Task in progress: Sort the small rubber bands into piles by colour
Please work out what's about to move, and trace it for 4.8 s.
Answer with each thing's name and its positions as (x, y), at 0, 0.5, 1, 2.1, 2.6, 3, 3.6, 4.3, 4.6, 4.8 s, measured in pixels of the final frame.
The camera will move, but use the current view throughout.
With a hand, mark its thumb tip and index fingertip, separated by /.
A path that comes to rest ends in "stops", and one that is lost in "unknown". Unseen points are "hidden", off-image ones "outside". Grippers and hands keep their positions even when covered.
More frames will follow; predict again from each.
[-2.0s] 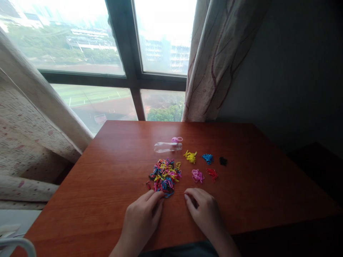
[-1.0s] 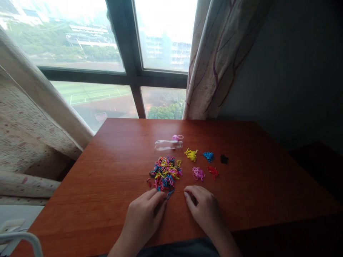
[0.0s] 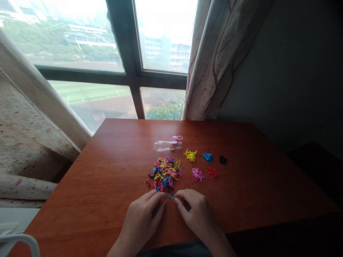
blue rubber band: (171, 197) (211, 158) (209, 158) hidden hidden hidden hidden hidden hidden hidden
red rubber band: hidden hidden hidden hidden hidden hidden hidden (171, 194) (173, 198) (174, 200)
left hand: (163, 202)/(167, 201) (163, 202)/(167, 202) (163, 202)/(166, 203) (156, 193)/(158, 192) (164, 192)/(167, 192) (164, 191)/(166, 193) (164, 192)/(165, 194) (166, 196)/(167, 199) (167, 200)/(170, 203) (168, 202)/(171, 204)
right hand: (179, 198)/(176, 200) (214, 159)/(213, 159) (213, 159)/(211, 159) (185, 194)/(180, 196) (185, 194)/(180, 196) (185, 194)/(180, 196) (185, 194)/(180, 196) (185, 195)/(180, 197) (180, 202)/(176, 200) (180, 201)/(176, 203)

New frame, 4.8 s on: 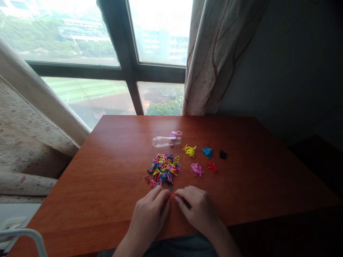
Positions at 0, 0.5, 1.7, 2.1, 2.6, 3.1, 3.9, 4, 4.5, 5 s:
red rubber band: (173, 196) (209, 170) hidden hidden hidden hidden hidden hidden hidden hidden
red rubber band: (147, 180) (147, 180) (147, 180) (148, 181) (151, 185) (159, 187) (162, 190) stops
left hand: (167, 197)/(170, 199) (153, 195)/(156, 193) (143, 183)/(146, 180) (146, 183)/(145, 186) (151, 188)/(148, 193) (157, 189)/(158, 191) (159, 194)/(161, 196) (159, 195)/(160, 197) (158, 188)/(161, 185) (158, 188)/(160, 189)
right hand: (178, 197)/(175, 198) (211, 174)/(208, 173) (191, 187)/(186, 185) stops

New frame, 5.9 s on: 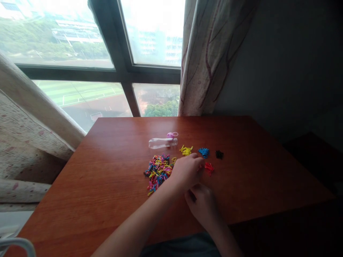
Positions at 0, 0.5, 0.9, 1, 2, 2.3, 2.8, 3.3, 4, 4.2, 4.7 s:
black rubber band: (160, 194) (160, 194) (160, 194) (160, 194) (160, 194) (160, 195) (206, 169) (220, 154) hidden hidden hidden
left hand: (202, 168)/(203, 169) (191, 168)/(193, 168) (150, 188)/(152, 190) (150, 188)/(152, 190) (150, 190)/(154, 190) (150, 190)/(154, 189) (151, 190)/(154, 190) (151, 190)/(154, 190) (149, 189)/(152, 188) (152, 193)/(155, 191) (165, 195)/(168, 195)
right hand: (191, 189)/(188, 195) (187, 189)/(184, 191) (180, 192)/(175, 192) (176, 194)/(172, 194) (166, 198)/(161, 197) (166, 197)/(163, 201) (209, 172)/(207, 173) (223, 153)/(222, 153) (181, 189)/(177, 190) stops

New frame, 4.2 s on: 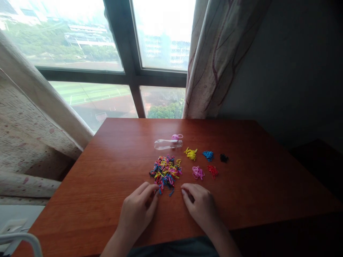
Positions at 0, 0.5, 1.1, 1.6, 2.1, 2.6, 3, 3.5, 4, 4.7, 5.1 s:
blue rubber band: (171, 193) (174, 191) (173, 192) (193, 170) (209, 151) hidden hidden hidden hidden hidden hidden
left hand: (158, 193)/(161, 191) (169, 196)/(173, 196) (168, 196)/(171, 197) (187, 173)/(187, 176) (206, 154)/(205, 153) (165, 181)/(168, 180) (153, 193)/(154, 192) (158, 191)/(161, 191) stops
right hand: (186, 190)/(181, 191) (186, 190)/(181, 191) (186, 190)/(181, 191) (187, 190)/(185, 196) (187, 189)/(181, 190) (187, 190)/(181, 191) (186, 191)/(181, 192) (186, 191)/(181, 192) (182, 189)/(179, 188) (176, 186)/(173, 188) (179, 185)/(176, 187)

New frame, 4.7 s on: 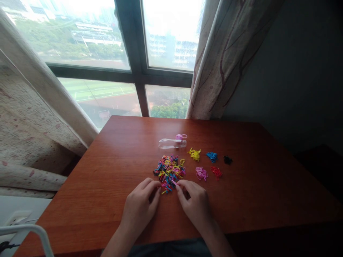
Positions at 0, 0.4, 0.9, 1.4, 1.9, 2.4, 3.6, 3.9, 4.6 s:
pink rubber band: (174, 183) (178, 181) (183, 180) (204, 174) hidden hidden hidden hidden hidden
black rubber band: hidden hidden hidden hidden hidden (174, 187) (175, 190) (176, 195) (189, 190)
right hand: (179, 185)/(176, 187) (182, 184)/(179, 186) (187, 184)/(184, 186) (207, 176)/(206, 177) (195, 186)/(191, 187) (179, 190)/(174, 186) (180, 193)/(177, 197) (181, 197)/(179, 201) (193, 192)/(190, 195)

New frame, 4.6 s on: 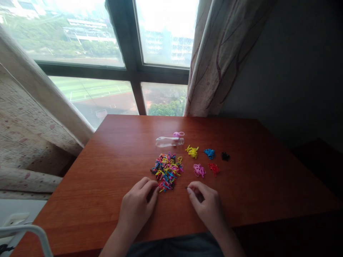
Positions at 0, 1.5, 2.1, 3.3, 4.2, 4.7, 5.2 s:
pink rubber band: (161, 185) (160, 185) (160, 185) (181, 180) hidden hidden hidden
left hand: (158, 189)/(158, 190) (157, 188)/(157, 192) (156, 186)/(155, 191) (176, 182)/(177, 185) (160, 182)/(163, 183) (158, 190)/(161, 189) (158, 190)/(162, 190)
right hand: (190, 189)/(188, 192) (193, 188)/(189, 189) (192, 189)/(188, 190) (191, 191)/(187, 192) (190, 191)/(185, 192) (179, 191)/(177, 193) (177, 190)/(173, 193)

